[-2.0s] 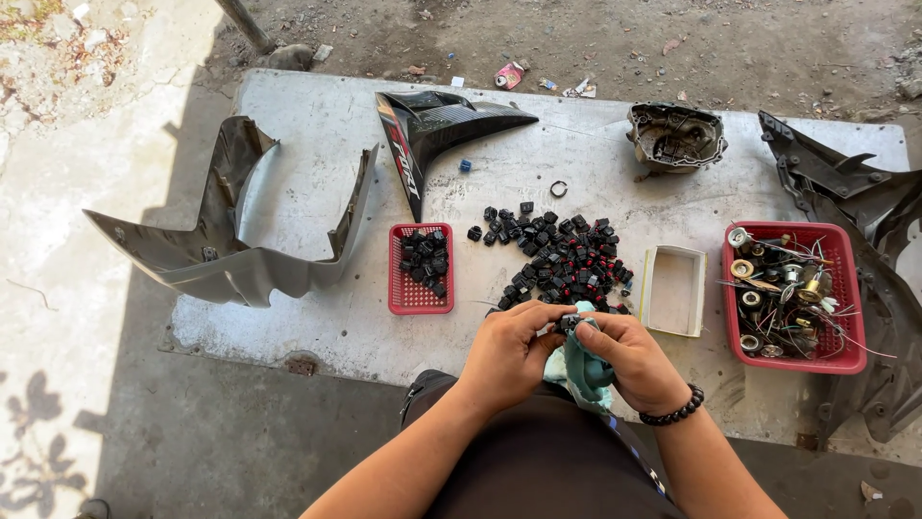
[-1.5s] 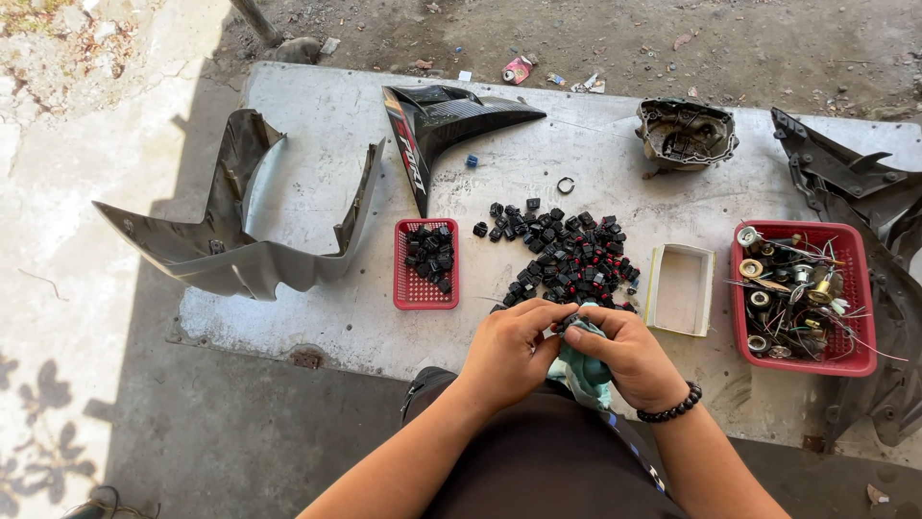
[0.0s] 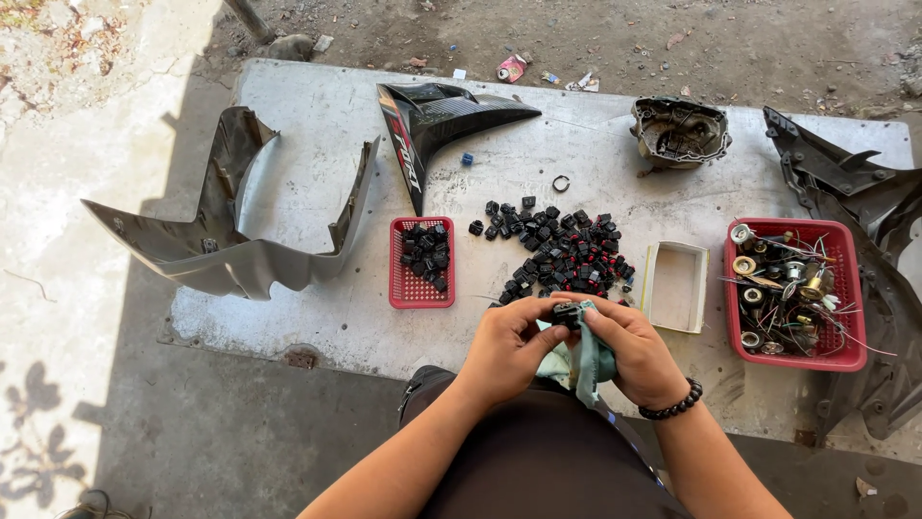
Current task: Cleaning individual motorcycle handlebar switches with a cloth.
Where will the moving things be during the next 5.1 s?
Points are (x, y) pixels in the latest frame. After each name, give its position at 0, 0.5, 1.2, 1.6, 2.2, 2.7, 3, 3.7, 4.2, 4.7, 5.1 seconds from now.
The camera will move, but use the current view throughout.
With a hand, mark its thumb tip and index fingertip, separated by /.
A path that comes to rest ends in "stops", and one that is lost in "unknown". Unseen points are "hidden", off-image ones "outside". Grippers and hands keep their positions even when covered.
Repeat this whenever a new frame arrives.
light blue-green cloth: (583, 360) (577, 357) (582, 348) (588, 357) (579, 356) (572, 352) (566, 352) (519, 335) (519, 335) (517, 341) (518, 345)
small black handlebar switch: (566, 314) (562, 313) (561, 316) (566, 318) (565, 310) (559, 308) (552, 311) (479, 274) hidden hidden hidden
left hand: (564, 329)/(568, 306) (564, 327)/(570, 306) (565, 329)/(571, 307) (582, 341)/(586, 315) (577, 328)/(568, 298) (561, 317)/(562, 300) (549, 318)/(550, 305) (478, 278)/(478, 271) (466, 265)/(454, 260) (518, 301)/(506, 277) (515, 300)/(507, 278)
right hand: (592, 313)/(566, 299) (577, 304)/(562, 324) (578, 304)/(574, 345) (575, 305)/(579, 334) (578, 303)/(571, 330) (584, 296)/(574, 327) (578, 300)/(560, 313) (539, 294)/(526, 303) (542, 294)/(530, 301) (543, 295)/(533, 301) (535, 299)/(528, 302)

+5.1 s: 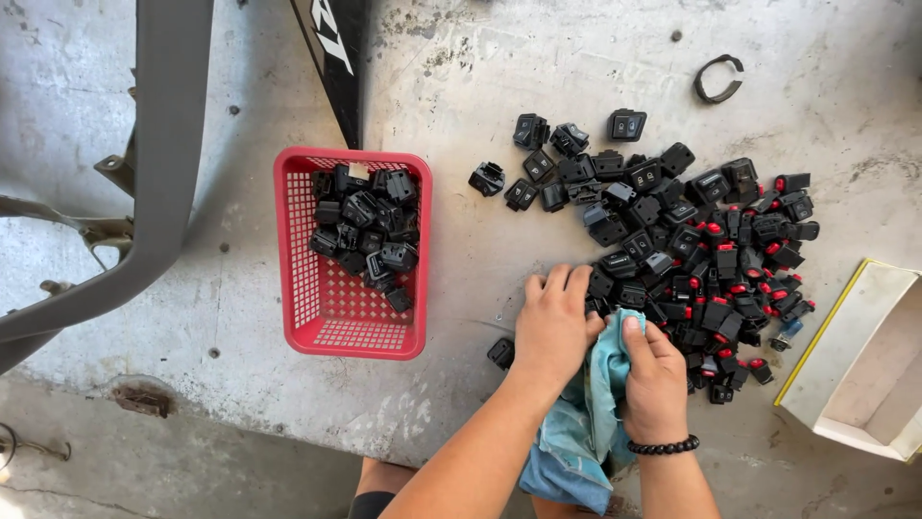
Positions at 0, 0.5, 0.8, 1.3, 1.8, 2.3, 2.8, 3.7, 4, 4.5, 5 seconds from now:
light blue-green cloth: (586, 418) (583, 426) (582, 430) (575, 426) (624, 455) outside outside outside outside outside outside
handful of black handlebar switches: (595, 296) (585, 306) (588, 304) (586, 300) (625, 353) outside outside outside outside outside outside
left hand: (592, 319)/(584, 271) (579, 331)/(583, 281) (581, 331)/(596, 269) (601, 318)/(596, 272) (667, 406)/(649, 334) outside outside outside outside outside outside
right hand: (635, 326)/(616, 320) (622, 315)/(610, 317) (617, 320)/(607, 318) (620, 318)/(608, 316) (702, 355)/(683, 351) outside outside unknown

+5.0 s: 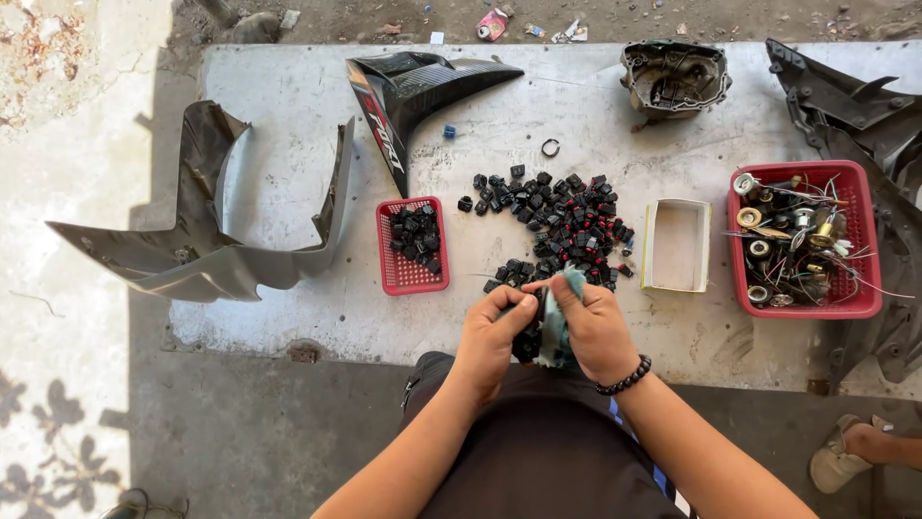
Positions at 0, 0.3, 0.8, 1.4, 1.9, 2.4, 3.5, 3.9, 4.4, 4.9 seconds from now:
light blue-green cloth: (558, 317) (555, 318) (548, 312) (543, 327) (544, 319) (539, 330) (549, 330) (549, 335) (554, 315) (549, 326)
handful of black handlebar switches: (527, 334) (524, 334) (520, 336) (515, 320) (514, 319) (519, 317) (509, 324) stops
left hand: (529, 297)/(532, 310) (525, 295)/(529, 307) (521, 294)/(526, 307) (506, 286)/(511, 301) (505, 286)/(511, 301) (508, 284)/(518, 295) (525, 298)/(524, 301) (537, 300)/(533, 301) (500, 281)/(525, 308) (504, 289)/(525, 315)
right hand: (559, 277)/(533, 286) (542, 287)/(530, 299) (517, 310)/(518, 290) (565, 262)/(508, 278) (545, 271)/(513, 273) (531, 279)/(513, 311) (533, 293)/(517, 275) (534, 273)/(512, 283) (545, 278)/(527, 258) (523, 309)/(511, 280)

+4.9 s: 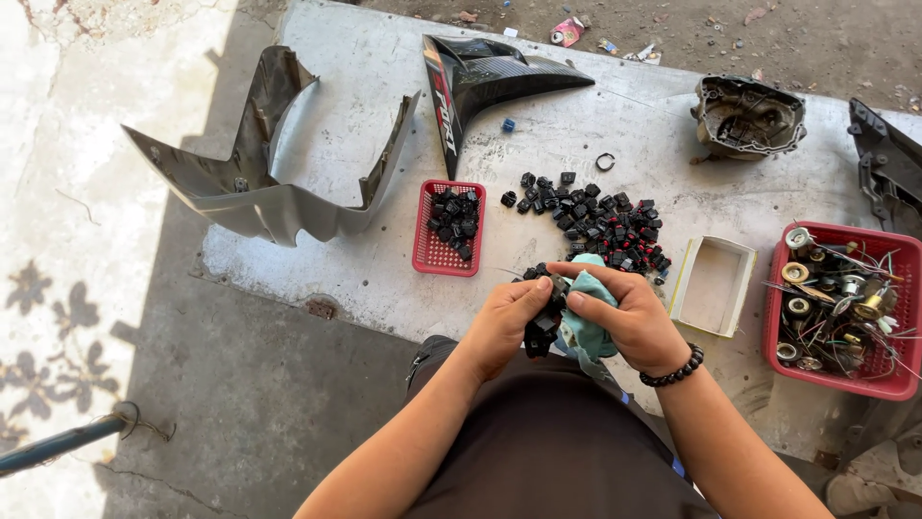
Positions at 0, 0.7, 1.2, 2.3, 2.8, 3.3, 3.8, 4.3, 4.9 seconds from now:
light blue-green cloth: (586, 320) (607, 311) (606, 316) (586, 315) (592, 321) (594, 317) (583, 306) (570, 320) (576, 323)
handful of black handlebar switches: (546, 314) (556, 308) (558, 311) (551, 309) (558, 299) (564, 303) (544, 314) stops
left hand: (546, 277)/(561, 307) (555, 280)/(566, 309) (562, 287)/(567, 320) (569, 292)/(566, 318) (577, 301)/(568, 284) (579, 307)/(567, 298) (550, 274)/(560, 291) (558, 286)/(566, 302) (557, 286)/(560, 305)
right hand: (565, 298)/(557, 268) (645, 245)/(600, 251) (634, 247)/(608, 265) (568, 280)/(567, 273) (606, 250)/(579, 264) (620, 236)/(587, 266) (612, 262)/(572, 261) (576, 276)/(559, 299) (572, 291)/(556, 264)

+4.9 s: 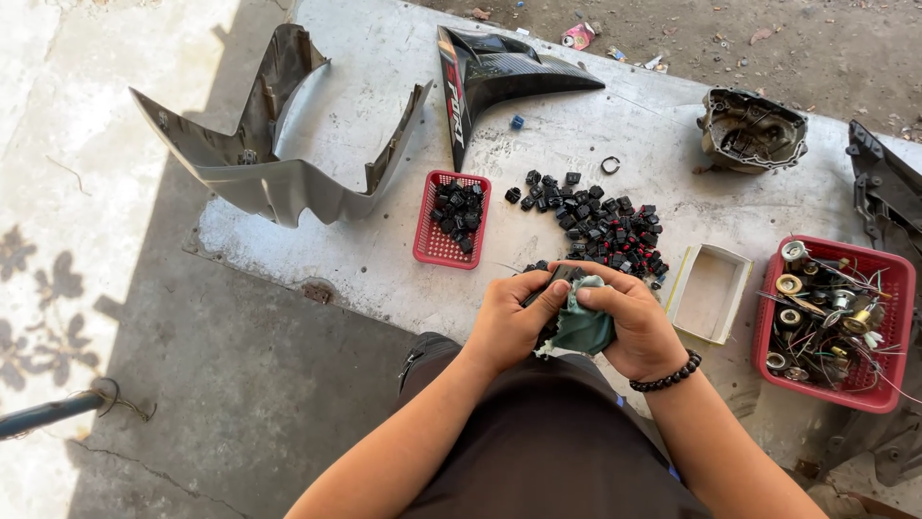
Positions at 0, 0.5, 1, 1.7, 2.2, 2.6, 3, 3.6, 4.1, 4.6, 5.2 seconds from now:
light blue-green cloth: (582, 320) (581, 314) (579, 308) (520, 296) (498, 284) (528, 271) (570, 283) (577, 302) (586, 295) (581, 293) (578, 299)
handful of black handlebar switches: (552, 304) (551, 307) (558, 290) (495, 260) (464, 253) (506, 270) (537, 274) (552, 282) (550, 282) (554, 290) (549, 294)
left hand: (566, 282)/(568, 301) (568, 284)/(567, 306) (574, 283)/(560, 306) (505, 260)/(497, 284) (478, 238)/(479, 257) (506, 247)/(515, 241) (551, 252)/(551, 237) (577, 255)/(576, 257) (549, 260)/(568, 257) (572, 247)/(579, 267) (558, 246)/(567, 263)
right hand: (580, 288)/(564, 261) (585, 274)/(568, 269) (590, 268)/(572, 273) (523, 257)/(514, 261) (501, 235)/(495, 246) (537, 240)/(530, 237) (580, 250)/(580, 249) (593, 262)/(589, 255) (604, 256)/(600, 257) (598, 251)/(590, 258) (572, 267)/(584, 266)

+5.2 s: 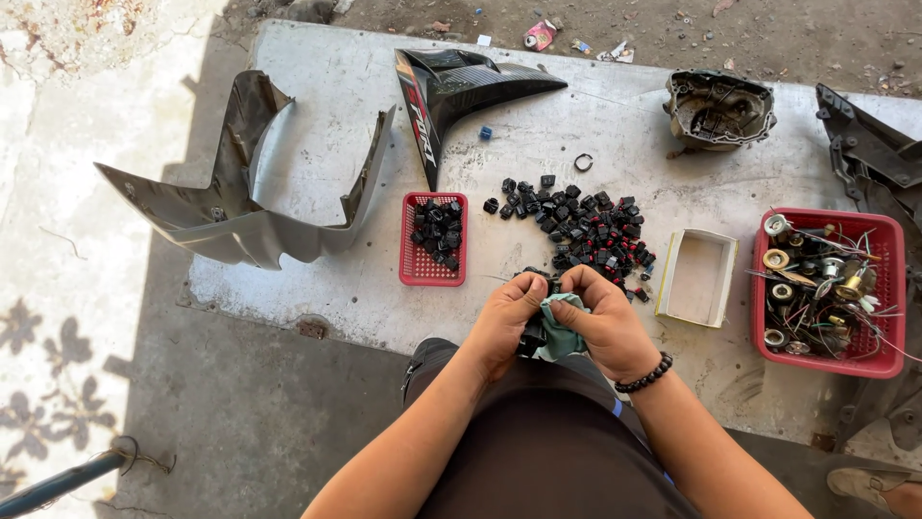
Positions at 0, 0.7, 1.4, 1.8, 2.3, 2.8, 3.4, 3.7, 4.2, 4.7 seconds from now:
light blue-green cloth: (562, 327) (576, 315) (575, 318) (580, 318) (579, 315) (576, 312) (582, 313) (590, 303) (596, 305) (593, 296)
handful of black handlebar switches: (533, 326) (545, 321) (543, 317) (545, 322) (543, 320) (552, 320) (552, 323) (550, 306) (572, 295) (573, 287)
left hand: (536, 277)/(548, 292) (566, 303)/(568, 302) (564, 284)/(573, 294) (561, 277)/(584, 269) (552, 278)/(576, 266) (555, 280)/(577, 269) (565, 285)/(582, 269) (554, 278)/(576, 256) (591, 294)/(593, 270) (592, 290)/(587, 265)
right hand: (552, 297)/(564, 294) (590, 265)/(585, 277) (576, 274)/(577, 280) (581, 275)/(583, 283) (581, 275)/(586, 285) (580, 259)/(586, 280) (596, 261)/(586, 277) (617, 255)/(599, 273) (612, 259)/(598, 272) (610, 250)/(591, 265)

